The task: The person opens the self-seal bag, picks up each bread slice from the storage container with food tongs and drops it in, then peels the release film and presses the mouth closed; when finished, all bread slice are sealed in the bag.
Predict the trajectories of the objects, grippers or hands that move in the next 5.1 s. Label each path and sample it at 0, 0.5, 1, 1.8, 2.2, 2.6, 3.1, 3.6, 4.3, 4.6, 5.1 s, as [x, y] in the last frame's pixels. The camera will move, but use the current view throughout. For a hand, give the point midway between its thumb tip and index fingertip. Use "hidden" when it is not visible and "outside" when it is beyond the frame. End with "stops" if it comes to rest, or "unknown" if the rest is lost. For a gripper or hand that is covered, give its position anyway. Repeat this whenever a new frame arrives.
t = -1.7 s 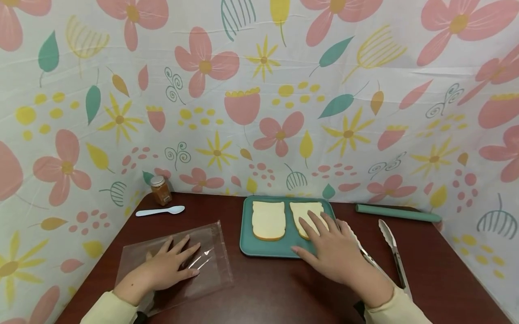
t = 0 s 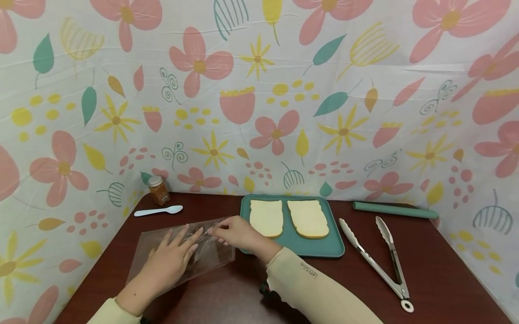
left hand: [209, 240] [197, 239] [191, 234] [216, 223] [216, 228] [214, 227] [212, 228] [209, 230] stops
right hand: [218, 234] [220, 235] [223, 235] [219, 228] [218, 228] [246, 223] [345, 217] [406, 228] [391, 253] stops

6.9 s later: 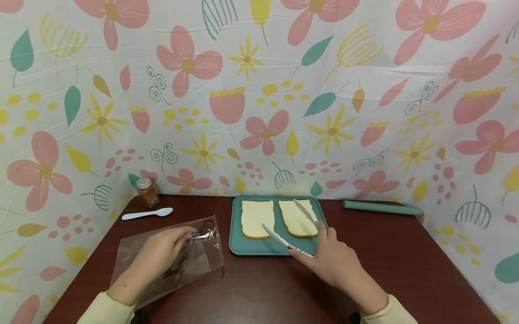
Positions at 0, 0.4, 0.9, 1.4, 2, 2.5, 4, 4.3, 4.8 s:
metal tongs with white tips: [313, 248] [292, 246] [277, 247] [276, 246] [273, 243] [273, 243] [285, 237] [286, 238] [291, 244]
right hand: [314, 236] [297, 237] [283, 246] [283, 241] [279, 239] [279, 240] [293, 236] [294, 237] [298, 244]

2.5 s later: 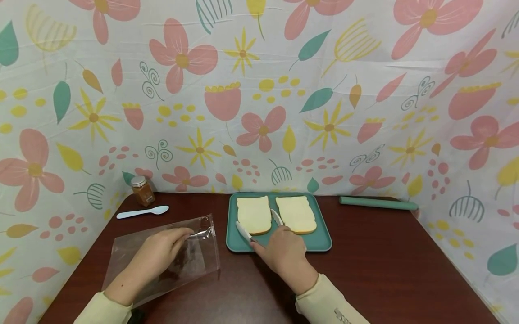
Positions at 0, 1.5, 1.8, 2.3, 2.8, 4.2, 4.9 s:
metal tongs with white tips: [270, 240] [283, 234] [283, 235] [288, 241] [294, 245] [292, 258] [286, 251]
slice of white bread: [254, 215] [261, 209] [260, 209] [254, 211] [250, 218] [235, 257] [231, 256]
right hand: [277, 237] [290, 233] [292, 234] [295, 241] [300, 244] [293, 257] [287, 253]

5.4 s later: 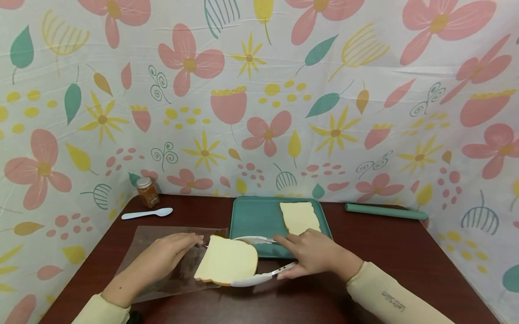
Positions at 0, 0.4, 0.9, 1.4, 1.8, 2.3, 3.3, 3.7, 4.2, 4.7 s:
metal tongs with white tips: [282, 257] [277, 255] [271, 254] [269, 252] [267, 253] [261, 254] [250, 256] [246, 256] [243, 256] [240, 254]
slice of white bread: [228, 261] [222, 261] [217, 262] [214, 260] [212, 262] [208, 263] [199, 265] [195, 266] [193, 266] [192, 263]
right hand: [285, 257] [280, 255] [274, 253] [271, 252] [269, 252] [264, 253] [254, 256] [250, 257] [248, 258] [246, 256]

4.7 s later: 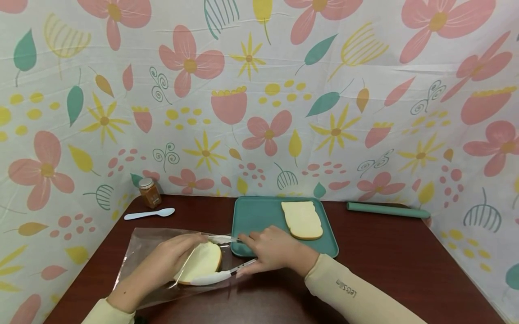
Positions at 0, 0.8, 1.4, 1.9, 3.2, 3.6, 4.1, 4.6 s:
metal tongs with white tips: [242, 254] [237, 254] [233, 253] [230, 254] [233, 253] [236, 253] [238, 254] [240, 252]
slice of white bread: [194, 263] [190, 262] [187, 261] [183, 261] [186, 264] [189, 263] [189, 261] [187, 267]
right hand: [247, 255] [243, 255] [239, 254] [235, 256] [238, 254] [241, 255] [243, 255] [245, 252]

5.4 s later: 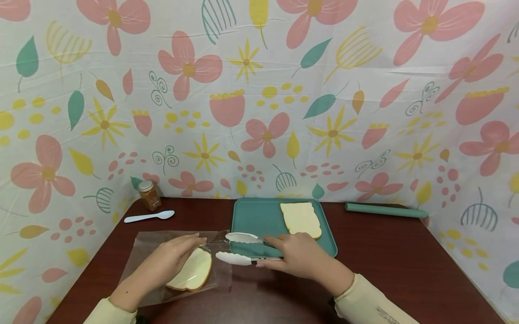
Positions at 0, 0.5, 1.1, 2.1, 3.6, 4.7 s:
metal tongs with white tips: [264, 251] [281, 242] [307, 233] [321, 236] [319, 245] [322, 237]
right hand: [268, 252] [286, 243] [310, 230] [330, 233] [329, 244] [330, 245]

